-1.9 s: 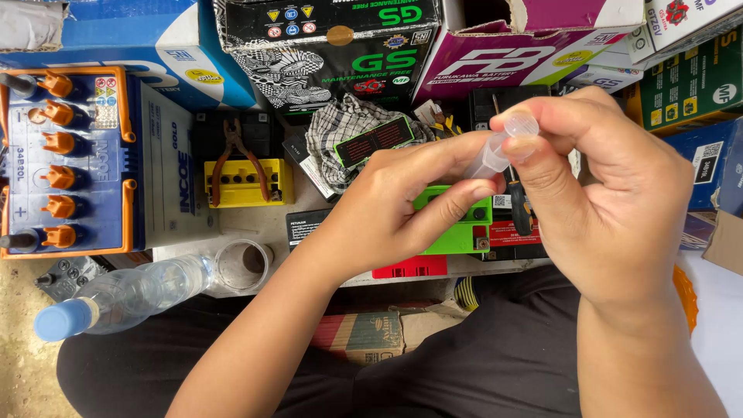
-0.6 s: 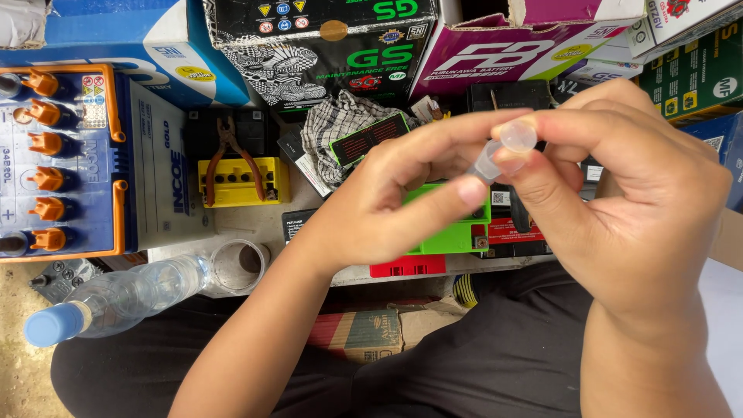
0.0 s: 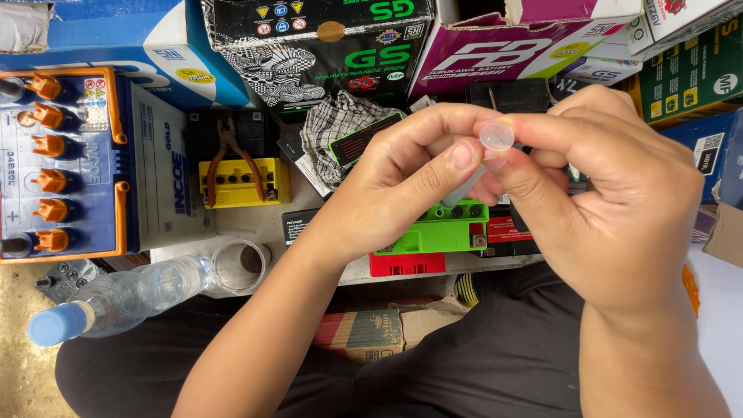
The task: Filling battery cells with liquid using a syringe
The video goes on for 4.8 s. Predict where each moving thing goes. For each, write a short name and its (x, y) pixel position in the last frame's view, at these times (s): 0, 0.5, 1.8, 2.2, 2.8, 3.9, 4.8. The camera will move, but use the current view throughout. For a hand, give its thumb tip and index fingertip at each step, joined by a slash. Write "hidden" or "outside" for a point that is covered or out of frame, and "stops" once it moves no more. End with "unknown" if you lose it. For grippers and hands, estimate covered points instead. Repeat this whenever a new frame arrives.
clear plastic syringe with needle: (474, 172) (471, 168) (480, 158) (482, 155) (496, 145) (533, 158) (278, 371)
left hand: (471, 155)/(501, 131) (468, 156)/(495, 132) (471, 160)/(494, 130) (474, 159)/(500, 127) (481, 171)/(512, 137) (515, 189)/(550, 148) (276, 398)/(263, 346)
right hand: (476, 149)/(495, 133) (480, 141)/(493, 117) (486, 130)/(494, 113) (490, 129)/(501, 109) (495, 140)/(510, 126) (538, 155)/(560, 142) (309, 394)/(291, 356)

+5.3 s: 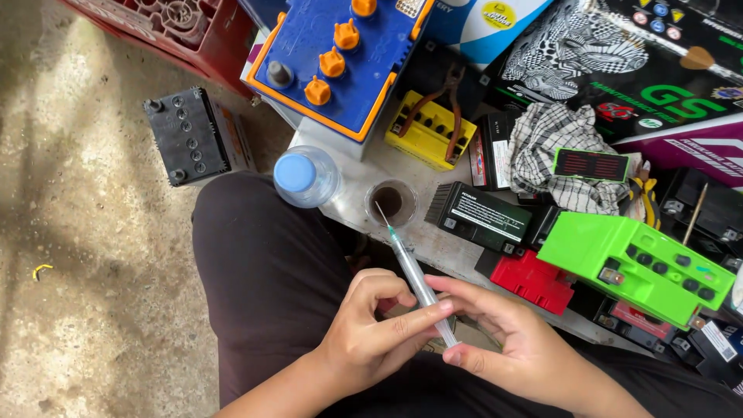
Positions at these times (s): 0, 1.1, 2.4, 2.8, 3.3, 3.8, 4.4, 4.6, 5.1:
clear plastic syringe with needle: (420, 284) (414, 271) (423, 306) (426, 307) (435, 293) (524, 244) outside outside outside
left hand: (435, 328)/(447, 307) (418, 331)/(430, 286) (428, 301)/(432, 252) (427, 299)/(435, 256) (426, 282)/(434, 241) (425, 275)/(429, 236) (499, 275)/(510, 257) (615, 292)/(629, 274) (693, 283)/(720, 270)
right hand: (448, 359)/(429, 284) (431, 331)/(423, 288) (432, 363)/(414, 339) (434, 363)/(414, 336) (431, 354)/(423, 330) (500, 300)/(510, 262) outside outside outside

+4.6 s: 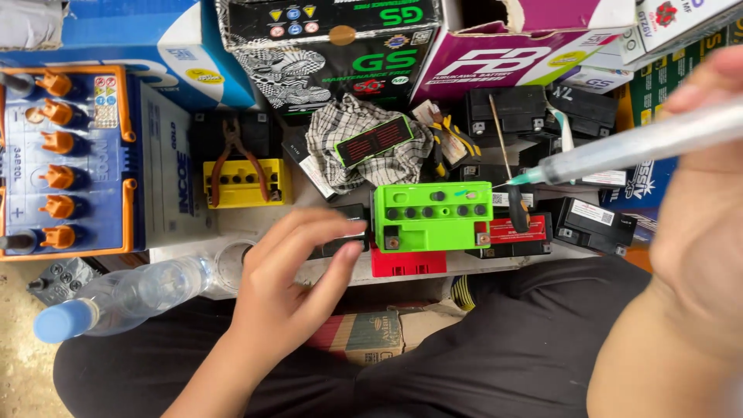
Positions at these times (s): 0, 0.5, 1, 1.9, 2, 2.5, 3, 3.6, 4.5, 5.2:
clear plastic syringe with needle: (639, 144) (598, 130) (598, 129) (614, 125) (614, 125) (616, 124) (555, 177) (433, 156) (415, 151) (418, 231)
screwdriver with black and orange handle: (510, 176) (510, 176) (510, 176) (510, 176) (510, 176) (510, 176) (510, 176) (510, 176) (578, 225) (588, 275)
small black rubber cell cap: (438, 195) hidden hidden hidden hidden (443, 210) (459, 210) (459, 210) (459, 210) hidden
left hand: (359, 251)/(359, 230) (431, 199)/(439, 178) (432, 199)/(433, 188) (439, 223)/(446, 205) (440, 225)/(446, 209) (441, 228)/(444, 217) (502, 250)/(500, 152) (462, 202)/(479, 166) (447, 198)/(460, 176) (461, 222)/(461, 186)
right hand: outside/(729, 65) (691, 77)/(629, 62) (695, 72)/(627, 61) (721, 66)/(663, 52) (718, 68)/(658, 55) (723, 65)/(665, 51) (579, 148)/(575, 108) (571, 138)/(580, 117) (597, 277)/(602, 227) (639, 326)/(617, 284)

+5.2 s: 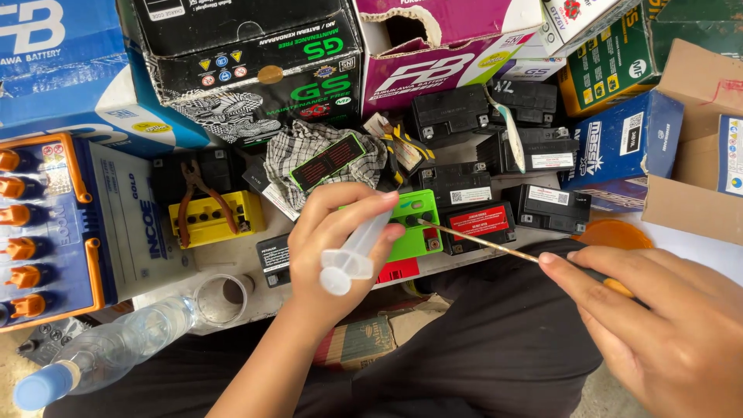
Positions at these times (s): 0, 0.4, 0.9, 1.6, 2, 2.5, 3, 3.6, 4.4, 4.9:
clear plastic syringe with needle: (360, 244) (373, 245) (365, 237) (365, 232) (362, 232) (360, 231) (361, 232) (361, 231) (348, 234) (258, 243)
screwdriver with black and orange handle: (528, 258) (536, 252) (540, 250) (540, 254) (520, 259) (512, 185) (468, 171) (449, 158) stops
left hand: (403, 227)/(390, 196) (407, 225)/(397, 200) (402, 220)/(392, 198) (400, 219)/(391, 193) (400, 217)/(391, 193) (397, 211)/(391, 188) (395, 213)/(389, 191) (396, 216)/(386, 190) (389, 215)/(378, 190) (307, 228)/(297, 200)
right hand: (583, 299)/(553, 263) (577, 281)/(559, 255) (570, 279)/(553, 248) (567, 282)/(555, 255) (548, 287)/(534, 260) (515, 213)/(520, 189) (465, 189)/(473, 173) (411, 233)/(410, 215) (418, 228)/(416, 214) (418, 228)/(419, 217)

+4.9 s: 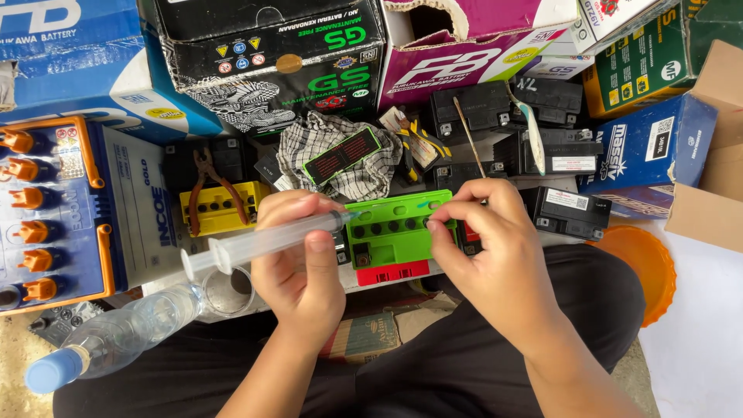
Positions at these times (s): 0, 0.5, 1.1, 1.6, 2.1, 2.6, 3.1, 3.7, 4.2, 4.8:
clear plastic syringe with needle: (273, 240) (296, 233) (301, 229) (324, 217) (408, 208) (424, 207) (462, 209) (465, 212) (460, 204) (458, 191)
small black rubber cell cap: (428, 221) (430, 207) (432, 206) (434, 206) (434, 206) hidden hidden hidden hidden hidden
left hand: (324, 228)/(314, 199) (344, 232)/(337, 202) (354, 228)/(345, 200) (380, 226)/(373, 177) (437, 230)/(445, 180) (439, 229)/(453, 178) (453, 236)/(462, 197) (450, 238)/(467, 201) (452, 236)/(463, 204) (450, 227)/(456, 201)
right hand: (435, 232)/(437, 220) (442, 213)/(446, 200) (442, 221)/(436, 207) (458, 220)/(450, 188) (482, 217)/(480, 191) (492, 222)/(490, 195) (459, 233)/(462, 184) (462, 228)/(453, 196) (454, 220)/(457, 187) (455, 197)/(461, 173)

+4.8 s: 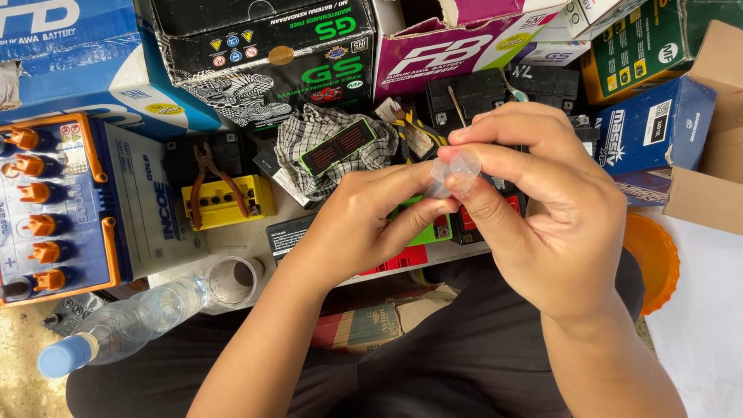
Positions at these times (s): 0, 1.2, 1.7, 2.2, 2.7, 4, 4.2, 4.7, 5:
clear plastic syringe with needle: (450, 175) (450, 173) (451, 173) (451, 174) (453, 174) (483, 184) (491, 246) (328, 331) (308, 343)
left hand: (444, 212)/(450, 186) (442, 210)/(449, 188) (442, 210)/(451, 188) (444, 212)/(451, 185) (443, 212)/(451, 182) (457, 223)/(472, 181) (447, 265)/(450, 228) (289, 345)/(301, 297) (270, 358)/(276, 319)
right hand: (446, 181)/(452, 156) (445, 174)/(457, 153) (445, 171)/(459, 152) (448, 175)/(459, 153) (449, 169)/(463, 150) (491, 170)/(511, 150) (532, 256)/(551, 237) (358, 368)/(346, 317) (347, 372)/(323, 326)

